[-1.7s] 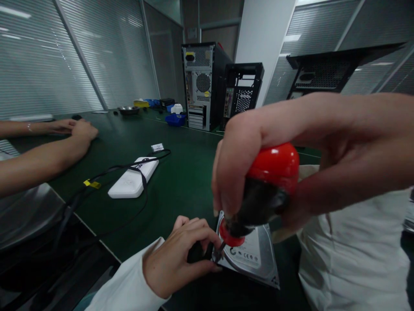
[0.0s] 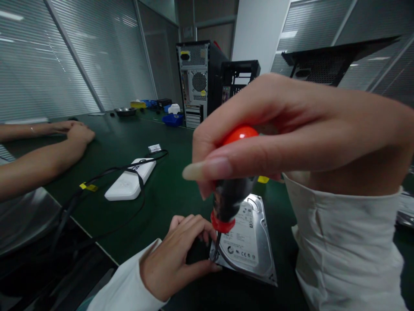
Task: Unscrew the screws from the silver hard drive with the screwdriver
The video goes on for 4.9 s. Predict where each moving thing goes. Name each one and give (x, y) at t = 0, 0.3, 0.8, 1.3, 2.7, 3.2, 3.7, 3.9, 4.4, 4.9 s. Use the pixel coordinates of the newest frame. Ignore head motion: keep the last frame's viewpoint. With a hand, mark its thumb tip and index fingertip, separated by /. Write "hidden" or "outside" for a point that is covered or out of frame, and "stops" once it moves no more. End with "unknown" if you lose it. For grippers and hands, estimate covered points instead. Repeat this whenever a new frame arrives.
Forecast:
red and black screwdriver: hidden hidden hidden hidden hidden hidden (235, 179) (234, 179) hidden (244, 179)

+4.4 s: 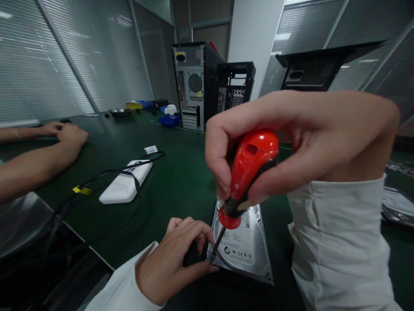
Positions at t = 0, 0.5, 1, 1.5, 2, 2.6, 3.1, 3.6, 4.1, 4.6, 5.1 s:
red and black screwdriver: hidden (237, 178) (240, 186) (239, 173) (229, 162) (232, 185) (251, 169) (244, 170) (244, 165) (249, 170) (245, 163)
silver hard drive: (241, 238) (240, 237) (243, 239) hidden (233, 216) (238, 223) (249, 208) (246, 207) (249, 205) (252, 211) (247, 203)
left hand: (213, 263)/(212, 247) (214, 264)/(209, 251) (212, 268)/(210, 249) (199, 254)/(183, 254) (219, 250)/(211, 186) (232, 245)/(228, 200) (230, 230)/(232, 191) (227, 229)/(230, 194) (229, 228)/(233, 192) (228, 229)/(232, 195) (226, 228)/(229, 193)

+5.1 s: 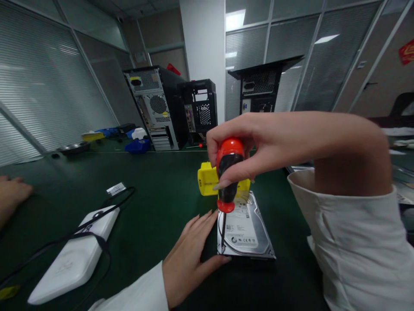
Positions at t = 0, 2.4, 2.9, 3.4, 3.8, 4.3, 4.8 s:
red and black screwdriver: (228, 183) (225, 171) (226, 170) (230, 168) (240, 169) (233, 177) (238, 177)
silver hard drive: (243, 225) (237, 214) (242, 212) (243, 212) (247, 214) (250, 216) (252, 213)
left hand: (227, 259)/(220, 213) (228, 255)/(208, 256) (231, 256)/(214, 255) (231, 254)/(213, 248) (227, 264)/(224, 225) (228, 261)/(221, 214) (230, 258)/(227, 221)
right hand: (227, 191)/(220, 169) (237, 178)/(221, 169) (215, 169)/(222, 160) (224, 147)/(210, 160) (230, 159)/(225, 172) (218, 178)/(214, 169) (212, 165)/(227, 158)

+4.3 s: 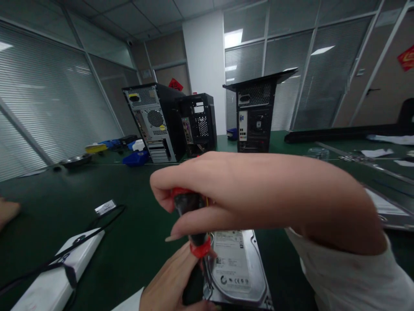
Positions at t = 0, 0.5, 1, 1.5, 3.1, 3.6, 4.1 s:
red and black screwdriver: (196, 230) (210, 222) (221, 219) (210, 229) (216, 234) (222, 227) (229, 233)
left hand: outside/(208, 246) outside/(215, 257) (209, 307)/(213, 249) (209, 306)/(212, 251) (215, 303)/(214, 251) unknown
right hand: (173, 236)/(175, 216) (173, 212)/(203, 191) (193, 183)/(211, 205) (158, 195)/(180, 208) (167, 206)/(183, 222) (170, 205)/(204, 210) (162, 216)/(204, 224)

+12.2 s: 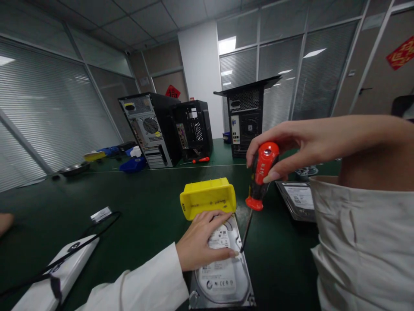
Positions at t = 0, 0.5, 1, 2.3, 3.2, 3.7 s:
red and black screwdriver: (259, 187) (241, 184) (239, 179) (251, 193) (240, 189) (240, 189)
silver hard drive: (219, 263) (203, 272) (202, 276) (203, 270) (209, 270) (210, 270)
left hand: (234, 257)/(232, 214) (218, 272)/(221, 227) (220, 261)/(222, 238) (221, 245)/(219, 234) (217, 241)/(220, 235) (217, 241)/(221, 237)
right hand: (269, 180)/(251, 171) (253, 181)/(237, 171) (254, 173)/(230, 159) (266, 190)/(237, 178) (257, 190)/(227, 173) (257, 191)/(225, 174)

